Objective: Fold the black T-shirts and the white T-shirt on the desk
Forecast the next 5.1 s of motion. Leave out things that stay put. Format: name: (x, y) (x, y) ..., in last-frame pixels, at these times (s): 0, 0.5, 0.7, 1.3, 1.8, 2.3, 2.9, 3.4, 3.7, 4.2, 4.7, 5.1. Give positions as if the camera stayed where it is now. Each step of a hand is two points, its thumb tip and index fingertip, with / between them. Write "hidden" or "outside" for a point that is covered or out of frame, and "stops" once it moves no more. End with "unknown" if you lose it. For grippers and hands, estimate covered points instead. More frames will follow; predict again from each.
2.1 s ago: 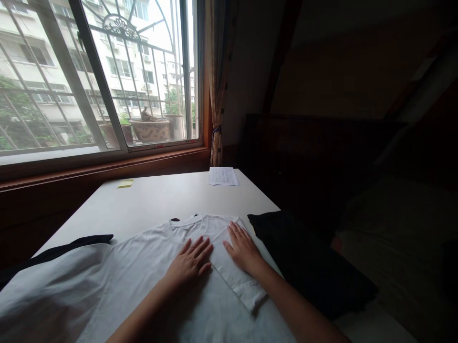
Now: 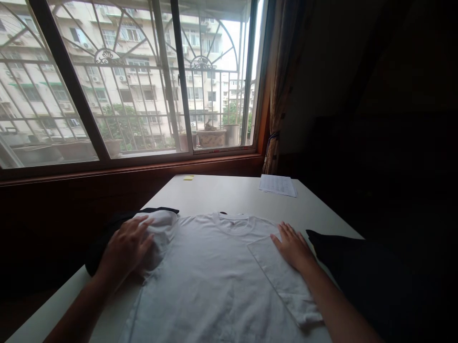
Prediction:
white T-shirt: (225, 286) (221, 297) (223, 298) (224, 299) (227, 293) (230, 289) (237, 274) (239, 270) (240, 269) (238, 267) (239, 274) (233, 282)
left hand: (152, 236)/(154, 222) (122, 253)/(114, 246) (122, 248)/(117, 249) (172, 244)/(175, 241) (158, 292)/(171, 272) (146, 284)/(154, 275) (143, 287)/(151, 285) (142, 286)/(148, 285) (143, 288)/(156, 278) (143, 285)/(156, 274) (147, 282)/(153, 278) (167, 270)/(173, 257)
right hand: (274, 235)/(279, 225) (277, 236)/(278, 226) (277, 236)/(278, 227) (277, 236)/(277, 228) (277, 235)/(276, 228) (225, 228)/(223, 230) (179, 221)/(180, 216) (181, 220)/(181, 215) (180, 219)/(180, 215) (179, 216)/(179, 215) (197, 224)/(191, 220) (266, 234)/(263, 226)

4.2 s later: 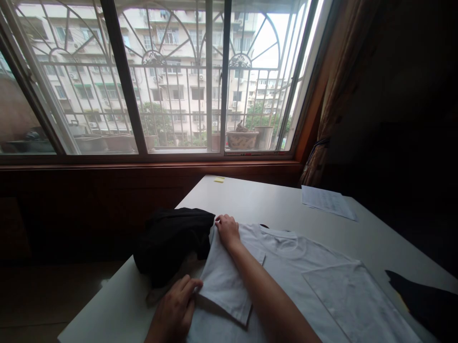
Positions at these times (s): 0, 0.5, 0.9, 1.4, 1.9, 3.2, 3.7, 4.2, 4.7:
white T-shirt: (285, 295) (290, 308) (287, 319) (286, 318) (286, 309) (280, 283) (277, 275) (275, 271) (288, 280)
left hand: (190, 297)/(203, 288) (195, 295)/(200, 292) (216, 287)/(221, 273) (249, 241)/(244, 228) (250, 237)/(247, 225) (249, 221)/(247, 213) (249, 217)/(247, 209) (249, 215)/(247, 208) (256, 232)/(256, 223)
right hand: (217, 222)/(216, 222) (239, 236)/(232, 230) (327, 265)/(320, 253) (316, 261)/(315, 247) (315, 254)/(311, 242) (303, 232)/(302, 223) (301, 227)/(300, 219) (300, 225)/(299, 217) (318, 262)/(318, 244)

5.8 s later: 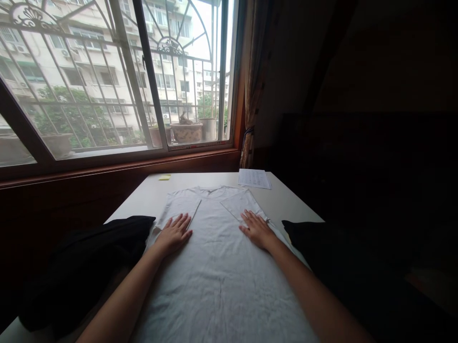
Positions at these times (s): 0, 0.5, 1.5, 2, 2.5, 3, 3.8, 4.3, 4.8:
white T-shirt: (213, 262) (215, 256) (219, 306) stops
left hand: (192, 231)/(191, 218) (192, 226)/(192, 214) (160, 321)/(167, 287) outside outside/(148, 336) (156, 257)/(155, 240) (172, 284)/(174, 260) (159, 328)/(169, 296) outside
right hand: (241, 226)/(242, 214) (240, 221)/(241, 211) (273, 289)/(269, 260) outside/(292, 302) outside/(299, 316) outside/(299, 315) outside/(301, 317) outside/(310, 328) outside/(315, 335)

